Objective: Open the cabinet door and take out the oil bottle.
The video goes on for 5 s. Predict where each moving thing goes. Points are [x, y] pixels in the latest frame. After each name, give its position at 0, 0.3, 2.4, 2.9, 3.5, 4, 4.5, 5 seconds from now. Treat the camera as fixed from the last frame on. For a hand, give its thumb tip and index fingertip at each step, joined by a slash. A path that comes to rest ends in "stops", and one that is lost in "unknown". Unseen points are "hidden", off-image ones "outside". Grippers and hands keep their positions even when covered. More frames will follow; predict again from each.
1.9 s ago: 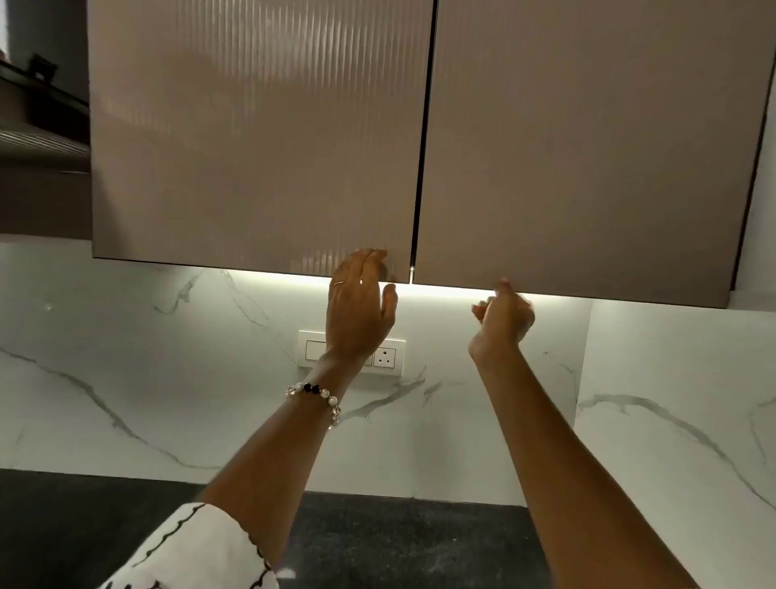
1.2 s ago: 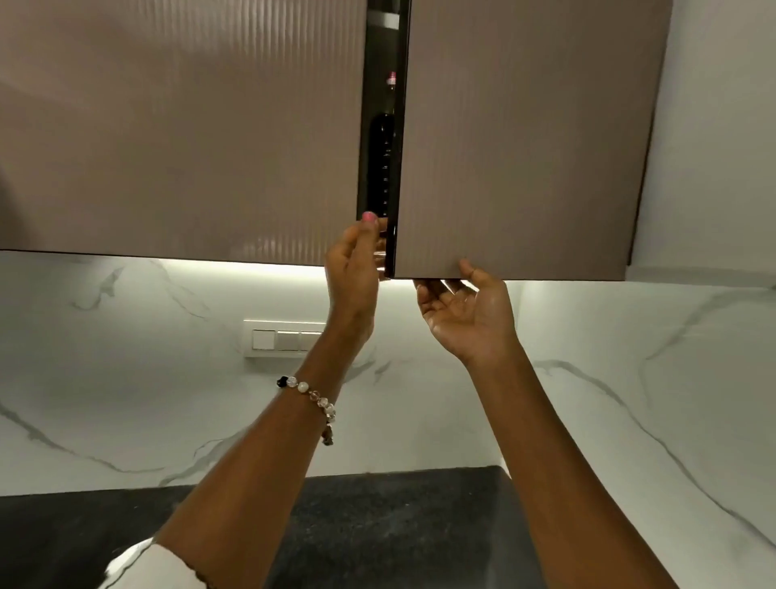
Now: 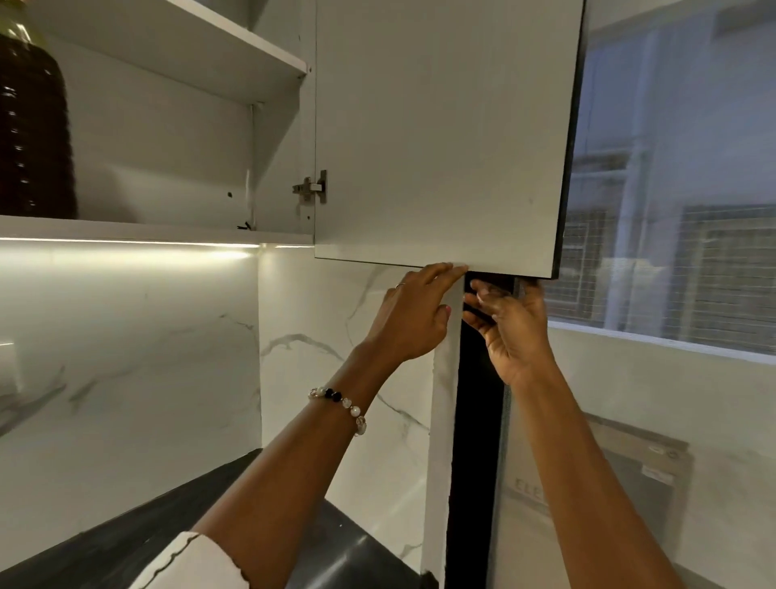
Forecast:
brown cabinet door (right-hinged): [443, 136] [447, 148] hidden hidden hidden [263, 142] stops
large plastic oil bottle: [34, 121] [34, 121] [34, 121] [34, 121] [34, 121] [34, 121] [20, 111] [24, 103]
left hand: [445, 305]/[460, 261] [414, 301]/[425, 271] unknown
right hand: [478, 287]/[495, 263] [460, 284]/[496, 264] unknown

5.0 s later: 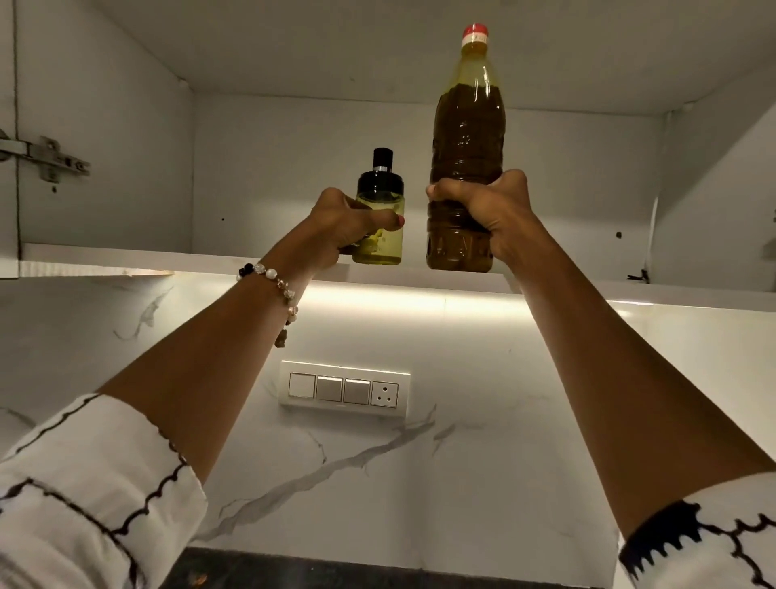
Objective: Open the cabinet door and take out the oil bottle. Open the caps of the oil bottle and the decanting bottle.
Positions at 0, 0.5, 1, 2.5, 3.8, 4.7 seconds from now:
large plastic oil bottle: [467, 160] [474, 160] [477, 535] outside outside outside
red bottle cap: [475, 32] [477, 157] [481, 376] outside outside outside
small glass decanting bottle: [380, 232] [333, 265] outside outside stops
black dispenser cap: [381, 177] [334, 185] [339, 536] outside outside outside
left hand: [402, 217]/[374, 209] [352, 253]/[344, 238] outside/[359, 557] outside outside outside
right hand: [427, 183]/[463, 173] [416, 208]/[458, 173] outside/[480, 514] outside outside outside

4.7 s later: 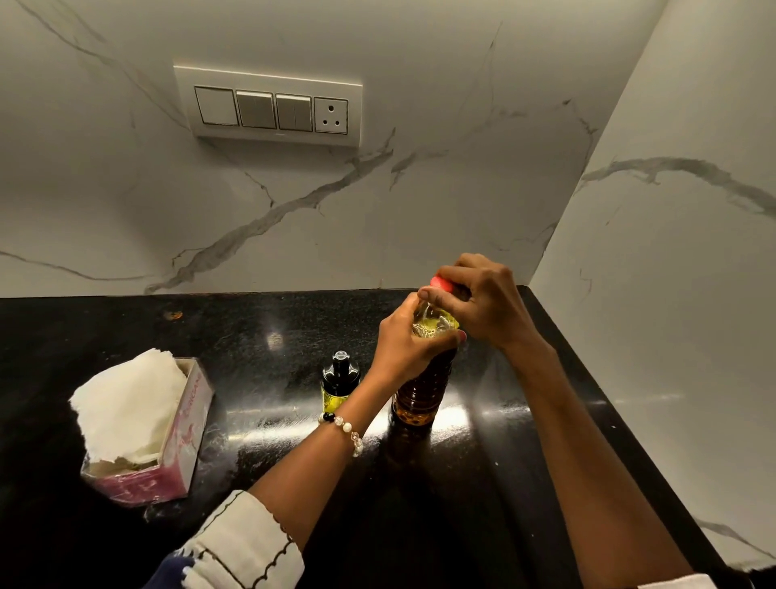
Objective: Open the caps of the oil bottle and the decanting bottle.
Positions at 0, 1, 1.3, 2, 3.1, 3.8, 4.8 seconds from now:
right hand: [420, 291]/[437, 285] [431, 284]/[431, 269] [432, 294]/[416, 261] [423, 285]/[433, 265] [421, 288]/[427, 253] [426, 282]/[438, 270] [426, 286]/[439, 262]

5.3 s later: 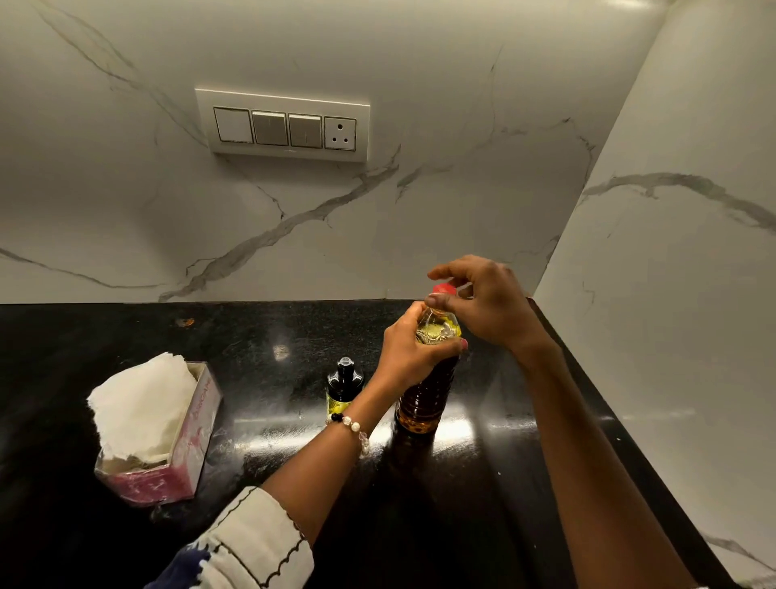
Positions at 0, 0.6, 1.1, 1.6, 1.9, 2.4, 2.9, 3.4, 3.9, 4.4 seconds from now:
red bottle cap: [444, 290] [445, 289] [461, 282] [470, 425] [468, 450] stops
left hand: [466, 341]/[445, 304] [465, 341]/[444, 306] [465, 348]/[441, 312] [439, 403]/[402, 350] [422, 432]/[398, 389] [347, 417]/[326, 410] [354, 408]/[337, 370] [356, 412]/[329, 372] stops
right hand: [427, 295]/[430, 268] [425, 298]/[441, 275] [459, 292]/[450, 261] [466, 435]/[464, 422] [468, 460]/[467, 447] [390, 426]/[386, 417] [325, 387]/[347, 362] [322, 407]/[338, 347] [321, 393]/[340, 341] [325, 395]/[344, 340]

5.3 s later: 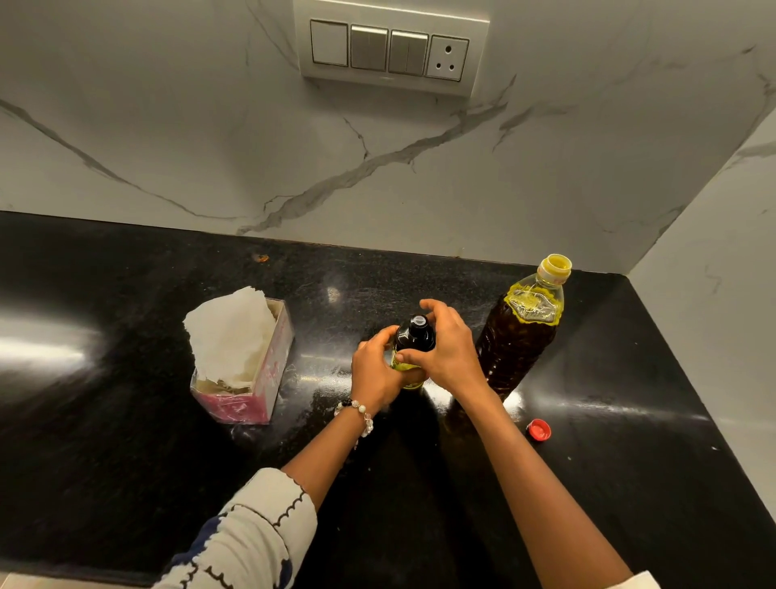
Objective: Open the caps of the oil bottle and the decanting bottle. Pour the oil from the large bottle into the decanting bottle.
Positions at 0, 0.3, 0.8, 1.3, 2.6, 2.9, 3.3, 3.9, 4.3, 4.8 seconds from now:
black dispenser cap: [416, 334] [416, 334] [415, 333] [413, 333] [449, 426] [446, 427] [457, 434] [442, 432] [438, 439] [438, 439]
left hand: [428, 370]/[403, 330] [428, 373]/[402, 331] [426, 373]/[402, 330] [427, 374]/[405, 331] [391, 384]/[383, 364] [385, 379]/[384, 366] [388, 376]/[389, 368] [389, 375]/[389, 365] [417, 376]/[389, 336] [432, 368]/[401, 328]
right hand: [394, 354]/[420, 300] [397, 355]/[415, 301] [397, 352]/[417, 297] [398, 354]/[419, 296] [439, 405]/[456, 407] [441, 405]/[452, 418] [463, 409]/[467, 413] [467, 416]/[468, 419] [503, 372]/[554, 345] [482, 330]/[543, 298]

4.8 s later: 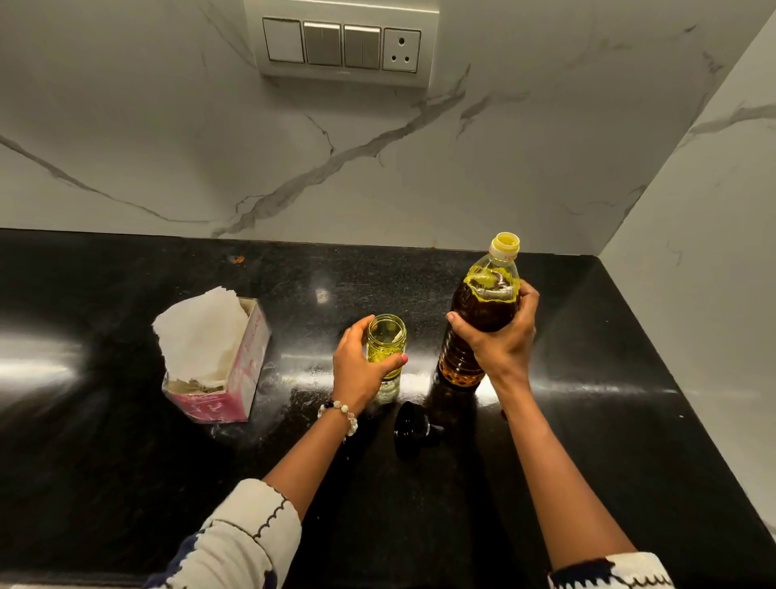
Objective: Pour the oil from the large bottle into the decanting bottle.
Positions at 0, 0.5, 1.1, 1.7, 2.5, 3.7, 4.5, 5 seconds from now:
large plastic oil bottle: [479, 317] [477, 309] [486, 330] [486, 335] stops
right hand: [448, 315]/[506, 281] [449, 315]/[486, 264] [458, 344]/[467, 285] [465, 341]/[455, 296] [469, 340]/[451, 300] stops

